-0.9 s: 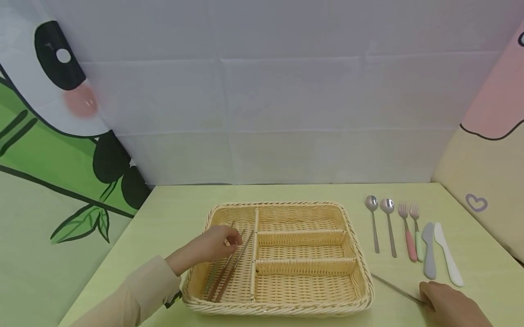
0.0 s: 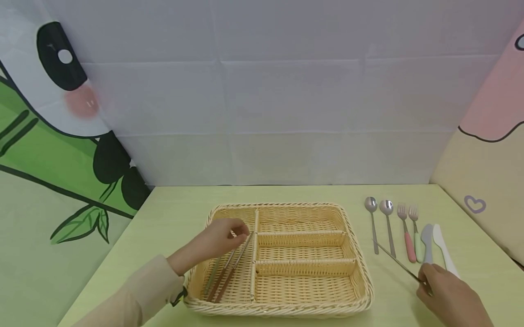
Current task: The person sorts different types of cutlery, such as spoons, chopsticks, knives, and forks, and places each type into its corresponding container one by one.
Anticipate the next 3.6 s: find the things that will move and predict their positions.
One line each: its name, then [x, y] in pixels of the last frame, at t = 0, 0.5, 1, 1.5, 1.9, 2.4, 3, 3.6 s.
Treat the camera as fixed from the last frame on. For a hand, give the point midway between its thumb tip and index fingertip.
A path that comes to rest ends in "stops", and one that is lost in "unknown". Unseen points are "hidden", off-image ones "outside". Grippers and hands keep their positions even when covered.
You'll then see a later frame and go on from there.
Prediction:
green-handled metal chopstick: [407, 271] [392, 260] [375, 258] [350, 250] [335, 247] [325, 244] [321, 242] [318, 243]
left hand: [241, 237] [256, 233] [272, 234] [289, 235] [294, 235] [301, 232] [300, 226] [300, 225]
right hand: [411, 284] [397, 276] [378, 269] [358, 266] [344, 262] [334, 257] [324, 255] [319, 256]

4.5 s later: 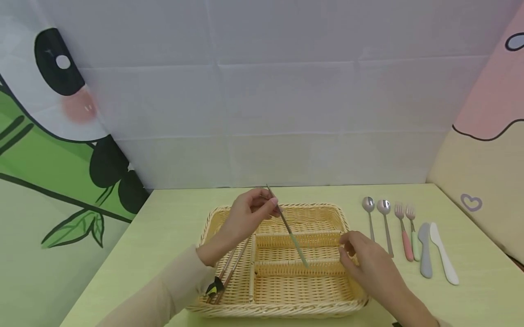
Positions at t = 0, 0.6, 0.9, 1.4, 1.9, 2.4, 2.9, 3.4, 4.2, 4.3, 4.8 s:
green-handled metal chopstick: [288, 228] [237, 243] [225, 245] [221, 265] [221, 277] [219, 281] stops
long metal spoon: [371, 225] [371, 225] [371, 225] [371, 225] [371, 225] [371, 225] [371, 225] [368, 247] stops
left hand: [270, 202] [230, 205] [226, 214] [228, 235] [231, 246] [230, 253] stops
right hand: [334, 246] [351, 257] [357, 256] [363, 254] [366, 255] [366, 256] [370, 265] [367, 265] [374, 262] stops

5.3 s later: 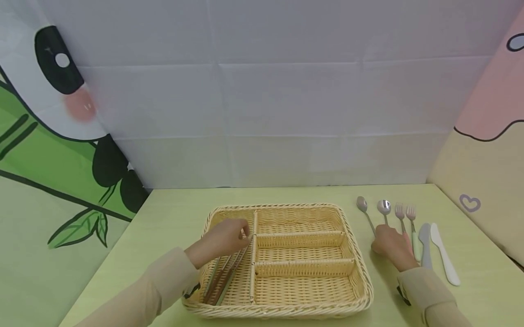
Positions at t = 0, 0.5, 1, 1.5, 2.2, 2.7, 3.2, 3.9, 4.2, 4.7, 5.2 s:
long metal spoon: [371, 224] [369, 226] [369, 227] [368, 226] [370, 224] [366, 212] [345, 205] [315, 216] [311, 215] [303, 204] [287, 198]
left hand: [243, 239] [249, 238] [253, 238] [263, 236] [276, 233] [283, 227] [295, 217] [304, 210] [302, 208] [295, 195] [289, 191]
right hand: [373, 243] [370, 241] [364, 240] [365, 243] [370, 241] [373, 237] [351, 228] [323, 238] [319, 238] [317, 235] [344, 229]

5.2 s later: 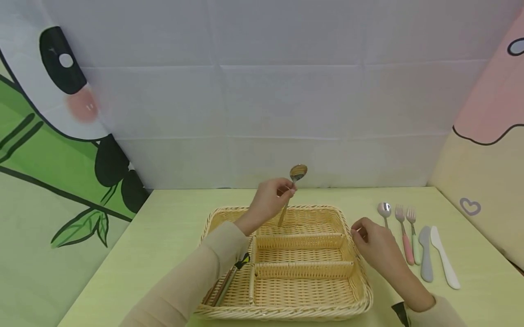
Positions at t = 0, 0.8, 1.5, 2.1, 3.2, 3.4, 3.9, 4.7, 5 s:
long metal spoon: [287, 199] [286, 211] [291, 223] [293, 228] [302, 234] stops
long metal spoon: [387, 227] [387, 227] [387, 227] [389, 231] [380, 230] [380, 231] [379, 232] [377, 227] [370, 220]
left hand: [289, 192] [290, 215] [292, 224] [292, 228] [292, 228] [294, 227] [295, 222] [293, 209] [297, 208]
right hand: [345, 230] [377, 244] [381, 247] [389, 246] [384, 247] [384, 247] [383, 246] [382, 245] [378, 242]

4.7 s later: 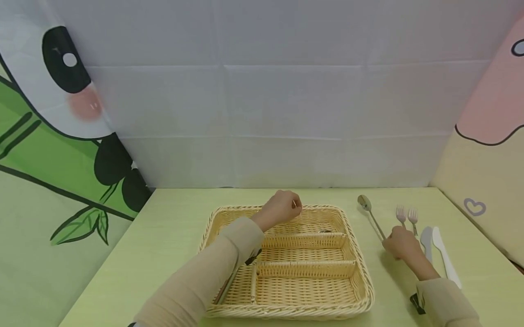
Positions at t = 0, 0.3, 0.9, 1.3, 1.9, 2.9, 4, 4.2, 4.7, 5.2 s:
long metal spoon: [377, 225] [370, 218] [347, 210] [335, 212] [329, 213] [307, 201] [292, 211] [293, 216] [295, 222] [295, 230]
left hand: [294, 209] [297, 207] [308, 204] [316, 203] [319, 206] [307, 190] [296, 214] [296, 218] [293, 224] [294, 229]
right hand: [383, 246] [379, 242] [357, 235] [343, 235] [334, 236] [346, 236] [399, 249] [403, 254] [406, 258] [403, 253]

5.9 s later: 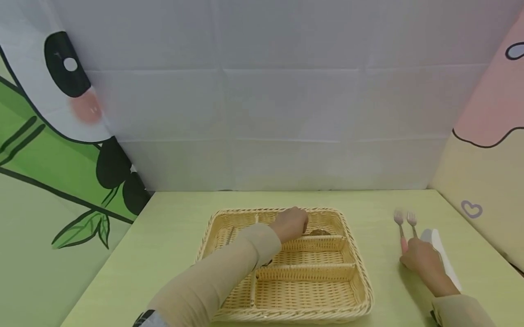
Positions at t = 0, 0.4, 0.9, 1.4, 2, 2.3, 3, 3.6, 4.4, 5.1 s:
pink-handled fork: [403, 238] [402, 237] [401, 235] [399, 234] [398, 231] [398, 230] [392, 224] [373, 219] [348, 220] [337, 219]
left hand: [295, 231] [294, 231] [294, 229] [293, 226] [293, 225] [295, 224] [300, 217] [317, 210] [333, 213] [330, 215]
right hand: [399, 249] [399, 250] [399, 252] [400, 256] [399, 256] [399, 257] [392, 256] [375, 249] [355, 252] [345, 252]

